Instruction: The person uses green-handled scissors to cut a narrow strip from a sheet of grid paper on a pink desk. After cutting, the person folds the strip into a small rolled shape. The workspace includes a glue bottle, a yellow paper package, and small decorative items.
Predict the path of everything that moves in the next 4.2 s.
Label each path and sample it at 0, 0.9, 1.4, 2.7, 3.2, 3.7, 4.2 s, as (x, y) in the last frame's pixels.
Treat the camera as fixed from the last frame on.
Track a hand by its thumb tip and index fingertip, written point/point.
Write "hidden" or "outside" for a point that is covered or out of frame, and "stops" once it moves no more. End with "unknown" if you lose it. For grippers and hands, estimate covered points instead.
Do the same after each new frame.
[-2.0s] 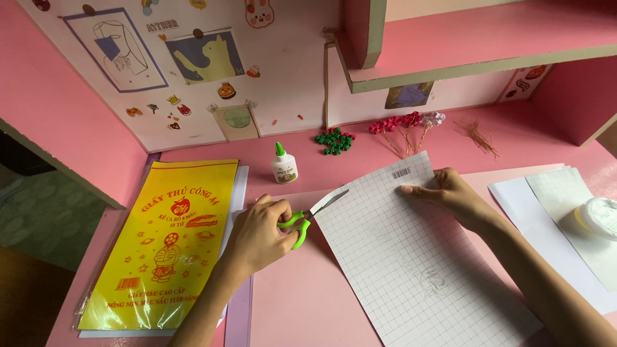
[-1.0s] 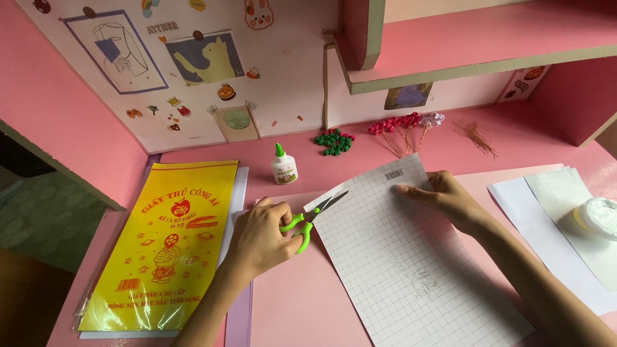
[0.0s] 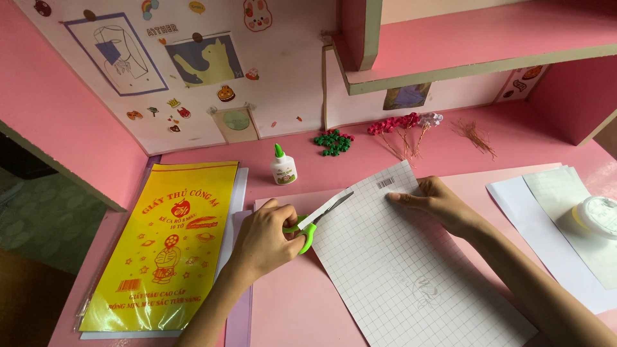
green-handled scissors: (314, 222) (313, 222) (317, 223) (319, 223) (319, 223) (324, 225) (327, 226)
left hand: (302, 239)/(291, 237) (303, 239)/(289, 237) (310, 242)/(292, 240) (311, 238)/(294, 239) (309, 240)/(292, 239) (317, 244)/(298, 244) (319, 245)/(302, 244)
right hand: (399, 199)/(401, 205) (396, 194)/(400, 204) (392, 199)/(396, 209) (388, 202)/(392, 211) (389, 198)/(394, 209) (377, 198)/(383, 214) (374, 202)/(382, 221)

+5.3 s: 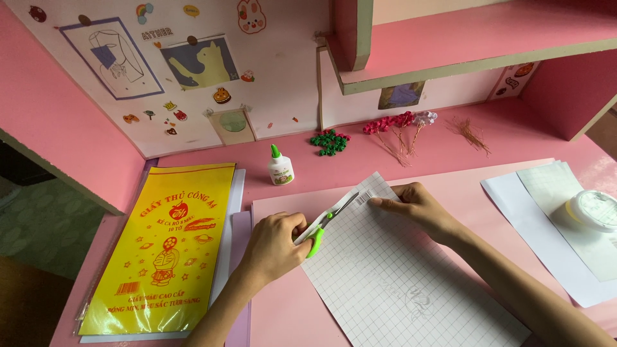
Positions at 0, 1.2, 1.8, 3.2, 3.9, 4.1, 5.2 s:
green-handled scissors: (322, 225) (330, 227) (331, 226) (334, 228) (334, 227) (330, 223) (245, 239)
sheet of grid paper: (401, 272) (399, 277) (398, 279) (399, 282) (400, 282) (399, 282) (418, 273)
narrow pink and white paper strip: (326, 214) (333, 214) (333, 216) (334, 218) (335, 217) (329, 215) (292, 228)
left hand: (315, 238)/(303, 241) (321, 246)/(308, 244) (323, 244)/(311, 244) (324, 250)/(314, 248) (325, 245)/(318, 245) (323, 241)/(316, 245) (237, 252)/(230, 229)
right hand: (375, 204)/(385, 220) (364, 203)/(373, 222) (364, 207)/(373, 225) (372, 211)/(369, 219) (372, 210)/(369, 218) (373, 207)/(371, 215) (418, 186)/(431, 166)

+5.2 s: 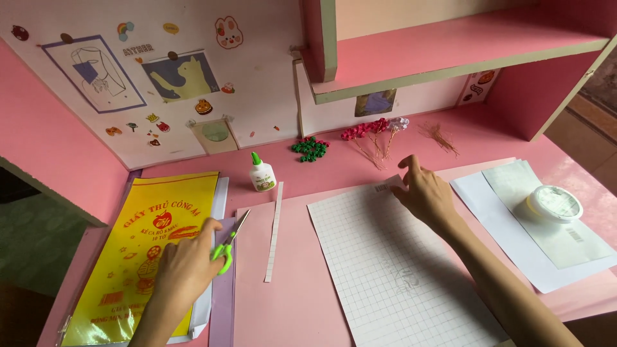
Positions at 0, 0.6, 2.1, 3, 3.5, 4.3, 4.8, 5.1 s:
sheet of grid paper: (395, 270) (415, 262) (436, 245) stops
narrow pink and white paper strip: (275, 232) (274, 233) (311, 188) (316, 183) (318, 186) (316, 189) (319, 189) (321, 188)
left hand: (221, 257)/(214, 235) (280, 245)/(275, 215) (296, 171)/(312, 181) (308, 183)/(312, 184) (316, 191)/(316, 193) (317, 195)/(314, 195) (320, 195)/(316, 194) (322, 194)/(318, 199)
right hand: (393, 188)/(403, 168) (350, 258)/(347, 217) (332, 182)/(334, 177) (328, 184)/(328, 188) (327, 189)/(327, 190) (322, 195)/(322, 203) (325, 192)/(326, 205) (326, 190)/(324, 200)

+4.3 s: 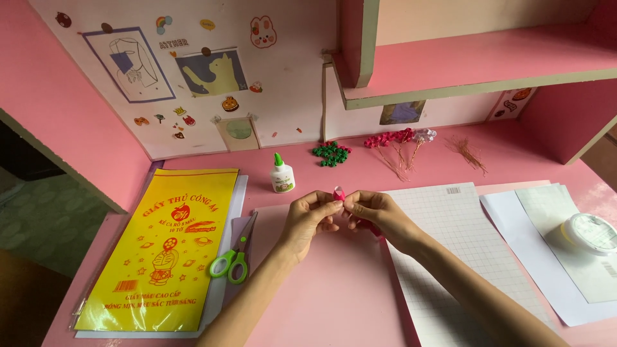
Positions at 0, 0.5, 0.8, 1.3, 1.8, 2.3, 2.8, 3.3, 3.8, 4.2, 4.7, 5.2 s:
left hand: (341, 202)/(338, 202) (345, 203)/(339, 201) (347, 201)/(342, 206) (348, 203)/(346, 199) (350, 203)/(350, 198) (340, 204)/(342, 204) (339, 202)/(343, 203) (339, 202)/(338, 205) (342, 201)/(341, 207) (343, 198)/(345, 202) (344, 197)/(346, 200) (348, 196)/(351, 194)
right hand: (347, 203)/(345, 211) (349, 200)/(350, 213) (350, 198)/(348, 207) (345, 198)/(346, 208) (348, 199)/(345, 213) (348, 198)/(349, 197) (349, 209)/(348, 209) (349, 204)/(352, 210) (356, 200)/(360, 206) (354, 201)/(359, 206) (350, 203)/(353, 203) (354, 205)/(355, 208)

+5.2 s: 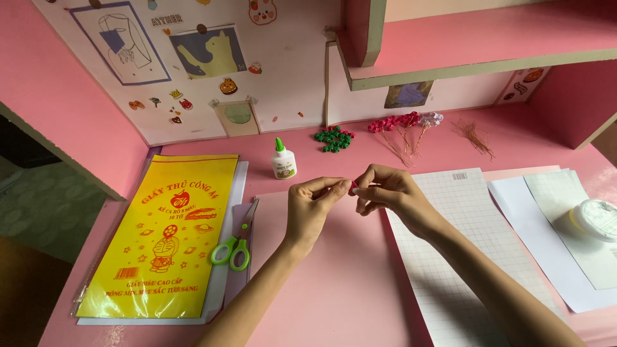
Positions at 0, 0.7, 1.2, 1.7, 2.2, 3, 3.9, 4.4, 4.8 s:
narrow pink and white paper strip: (353, 186) (355, 186) (347, 184) (353, 186) (344, 184) (337, 185) stops
left hand: (352, 180)/(354, 178) (355, 193)/(356, 188) (344, 184)/(343, 179) (349, 185)/(349, 183) (358, 189)/(353, 175) (354, 190)/(353, 188) (345, 184)/(344, 185) stops
right hand: (358, 191)/(359, 194) (360, 187)/(366, 198) (355, 184)/(351, 190) (353, 186)/(353, 178) (353, 182)/(354, 179) (355, 187)/(363, 185) (355, 184)/(352, 182) stops

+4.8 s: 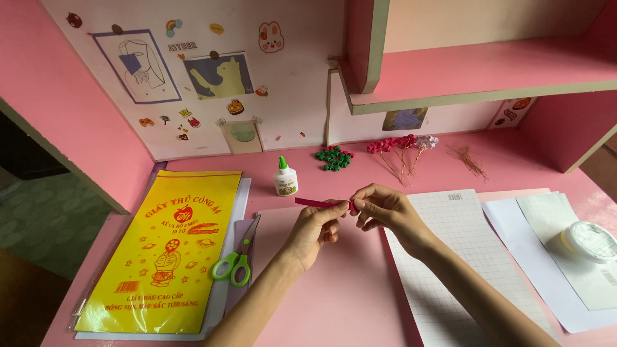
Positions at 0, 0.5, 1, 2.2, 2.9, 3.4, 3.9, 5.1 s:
narrow pink and white paper strip: (339, 205) (341, 207) (343, 205) (349, 193) (350, 192) (350, 194) (350, 196) (356, 194)
left hand: (350, 203)/(348, 206) (354, 207)/(350, 209) (352, 210)/(354, 205) (358, 193)/(355, 193) (359, 190)/(359, 191) (364, 191)/(363, 194) (366, 193)/(361, 194) (359, 190)/(360, 192)
right hand: (355, 201)/(353, 202) (357, 204)/(354, 204) (356, 207)/(354, 201) (365, 194)/(363, 192) (368, 190)/(364, 191) (368, 193)/(362, 188) (366, 193)/(362, 193) (364, 196)/(365, 189)

